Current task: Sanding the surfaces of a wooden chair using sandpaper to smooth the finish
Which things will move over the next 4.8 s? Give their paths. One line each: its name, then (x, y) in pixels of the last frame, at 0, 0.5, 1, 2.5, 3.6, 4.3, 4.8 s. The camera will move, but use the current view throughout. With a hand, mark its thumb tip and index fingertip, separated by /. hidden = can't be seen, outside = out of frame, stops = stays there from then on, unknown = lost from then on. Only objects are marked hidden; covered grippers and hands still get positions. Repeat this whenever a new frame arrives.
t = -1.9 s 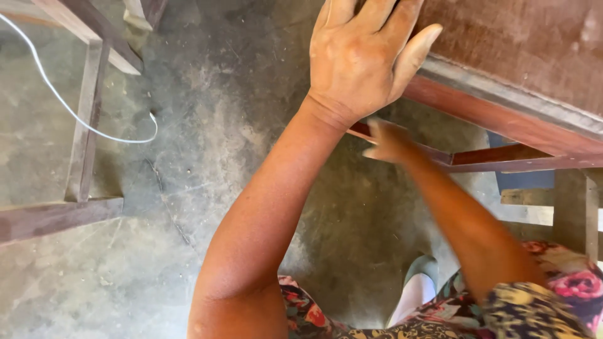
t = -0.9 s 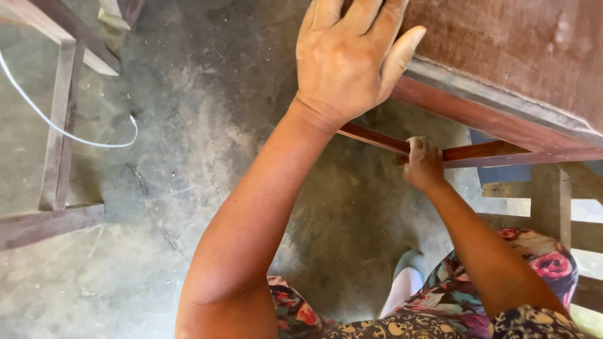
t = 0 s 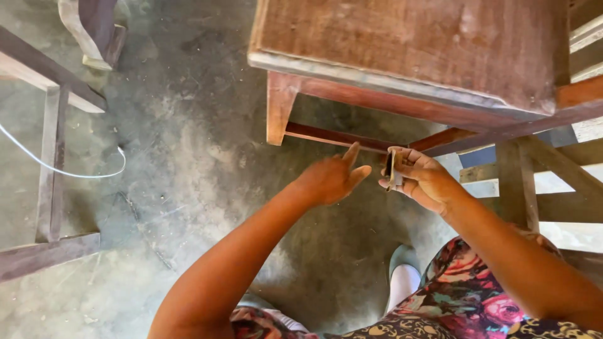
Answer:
folded piece of sandpaper: (392, 169) (393, 167) (378, 144) (447, 132) (450, 131) (432, 132) (422, 128)
left hand: (364, 170)/(353, 148) (390, 160)/(390, 175) (375, 142)/(380, 143) (451, 151)/(458, 114) (457, 149)/(460, 115) (436, 158)/(438, 134) (425, 140)/(427, 122)
right hand: (397, 165)/(391, 149) (397, 160)/(386, 152) (432, 160)/(448, 156) (541, 121)/(492, 87) (544, 124)/(503, 83) (552, 126)/(520, 85) (543, 120)/(505, 84)

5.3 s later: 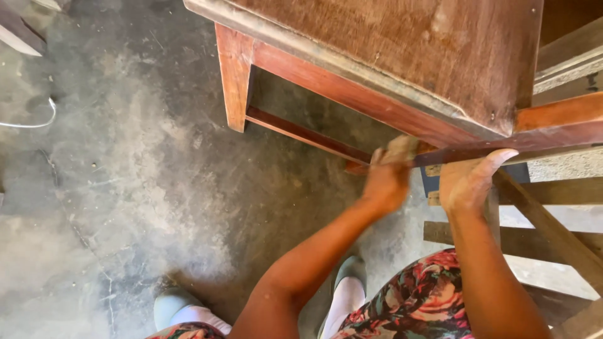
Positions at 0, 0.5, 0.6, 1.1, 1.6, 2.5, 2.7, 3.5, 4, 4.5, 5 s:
folded piece of sandpaper: (403, 149) (424, 150) (397, 153) (384, 153) (387, 158) (375, 141) (373, 151) (369, 168) (379, 145) stops
left hand: (408, 165)/(413, 142) (425, 173)/(423, 137) (397, 175)/(400, 144) (389, 161)/(389, 142) (387, 173)/(386, 150) (364, 135)/(372, 139) (373, 146)/(367, 156) (368, 143)/(361, 160) (333, 114)/(372, 133) (372, 138)/(374, 140) (370, 135)/(372, 135)
right hand: (516, 157)/(482, 115) (515, 153)/(479, 110) (522, 154)/(492, 102) (521, 159)/(496, 116) (526, 161)/(498, 113) (473, 163)/(469, 174) (380, 168)/(389, 152) (371, 166)/(383, 162) (393, 139)/(403, 141) (390, 137)/(398, 144) (389, 139)/(397, 129)

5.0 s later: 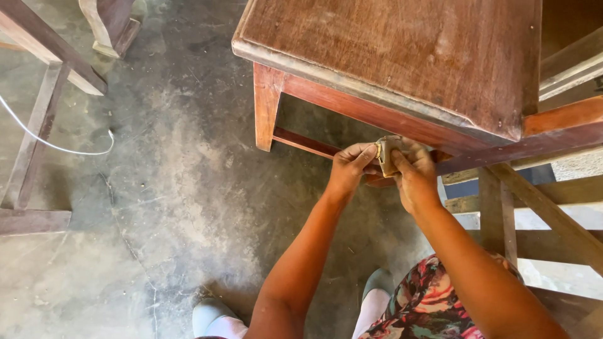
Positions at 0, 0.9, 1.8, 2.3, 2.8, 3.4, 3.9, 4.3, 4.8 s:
folded piece of sandpaper: (388, 155) (385, 159) (378, 154) (411, 167) (425, 166) (426, 162) (427, 164) (422, 167) (405, 168)
left hand: (376, 148)/(378, 148) (375, 153)/(373, 148) (382, 160)/(384, 153) (410, 184)/(419, 161) (421, 185)/(433, 163) (426, 181)/(441, 168) (430, 178)/(439, 154) (423, 180)/(428, 163) (411, 177)/(409, 161)
right hand: (394, 150)/(400, 140) (395, 151)/(393, 148) (449, 194)/(450, 191) (495, 162)/(480, 142) (508, 160)/(481, 143) (510, 154)/(486, 142) (511, 155)/(488, 131) (502, 160)/(485, 149) (503, 162)/(483, 134)

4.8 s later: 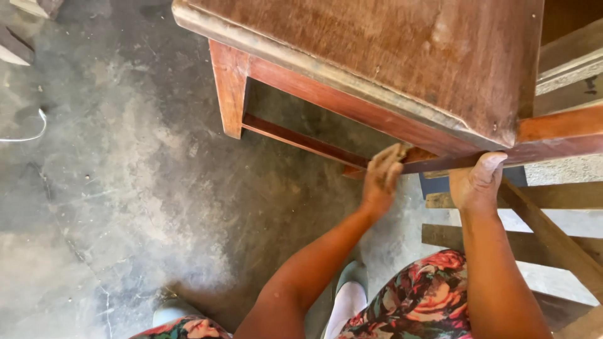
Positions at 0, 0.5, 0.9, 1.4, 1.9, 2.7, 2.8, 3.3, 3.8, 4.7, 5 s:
folded piece of sandpaper: (396, 154) (409, 151) (407, 152) (418, 155) (386, 157) (388, 158) (425, 154) (419, 150) (356, 129) (371, 139) (305, 118)
left hand: (401, 165)/(400, 148) (412, 164)/(416, 142) (411, 166)/(414, 148) (424, 171)/(428, 167) (387, 167)/(388, 152) (391, 167)/(396, 156) (436, 167)/(441, 142) (424, 164)/(435, 146) (352, 129)/(359, 122) (370, 142)/(373, 125) (319, 137)/(294, 108)
right hand: (503, 156)/(483, 123) (509, 153)/(488, 127) (510, 149)/(488, 121) (510, 155)/(482, 120) (509, 153)/(481, 119) (514, 155)/(493, 115) (514, 152)/(492, 116) (514, 153)/(496, 121) (515, 151)/(491, 115) (537, 156)/(493, 105) (537, 155)/(495, 108)

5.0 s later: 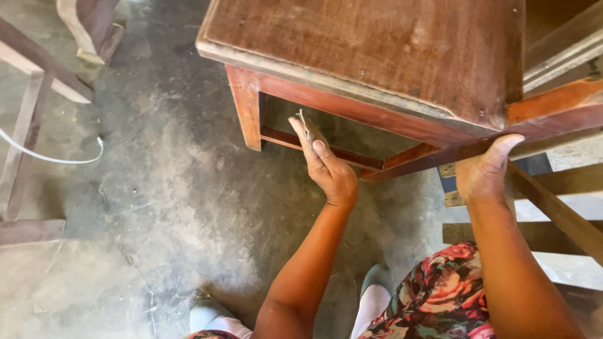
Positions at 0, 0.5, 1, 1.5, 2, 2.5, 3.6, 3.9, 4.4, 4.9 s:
folded piece of sandpaper: (305, 128) (254, 70) hidden hidden hidden (415, 142) (360, 116) (346, 109) (171, 50) (214, 46)
left hand: (319, 143)/(296, 121) (279, 83)/(244, 62) (262, 63)/(216, 30) (299, 64)/(250, 36) (412, 136)/(360, 95) (457, 184)/(418, 131) (318, 74)/(268, 45) (378, 123)/(328, 94) (198, 64)/(149, 44) (330, 85)/(281, 55)
right hand: (524, 143)/(484, 106) (495, 154)/(452, 106) (487, 171)/(443, 100) (473, 152)/(443, 105) (502, 151)/(444, 101) (492, 144)/(455, 109) (517, 151)/(463, 93) (493, 174)/(444, 107) (503, 178)/(465, 108) (491, 187)/(446, 108)

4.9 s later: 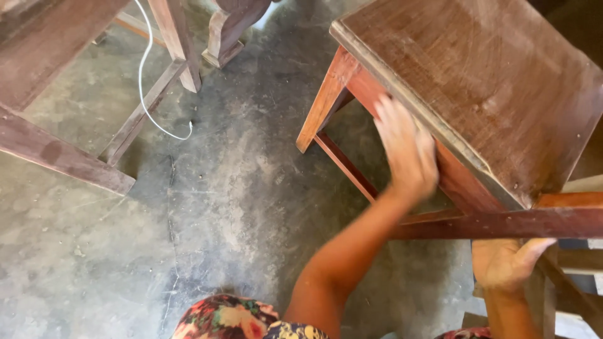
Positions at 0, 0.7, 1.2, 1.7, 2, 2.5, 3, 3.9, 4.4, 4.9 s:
folded piece of sandpaper: (343, 87) (375, 96) (389, 107) (463, 177) (476, 193) (495, 217) (453, 187) (343, 117) hidden hidden
left hand: (426, 134)/(397, 104) (385, 106)/(355, 84) (401, 127)/(376, 96) (495, 213)/(461, 167) (440, 151)/(412, 114) (513, 263)/(494, 206) (478, 210)/(447, 171) (330, 122)/(335, 103) (497, 177)/(510, 152) (488, 216)/(508, 204)
right hand: (554, 242)/(516, 177) (553, 239)/(522, 190) (559, 242)/(515, 184) (550, 243)/(512, 193) (550, 236)/(498, 184) (527, 229)/(500, 205) (543, 233)/(503, 195) (499, 228)/(509, 202) (491, 227)/(501, 205) (483, 230)/(483, 206)

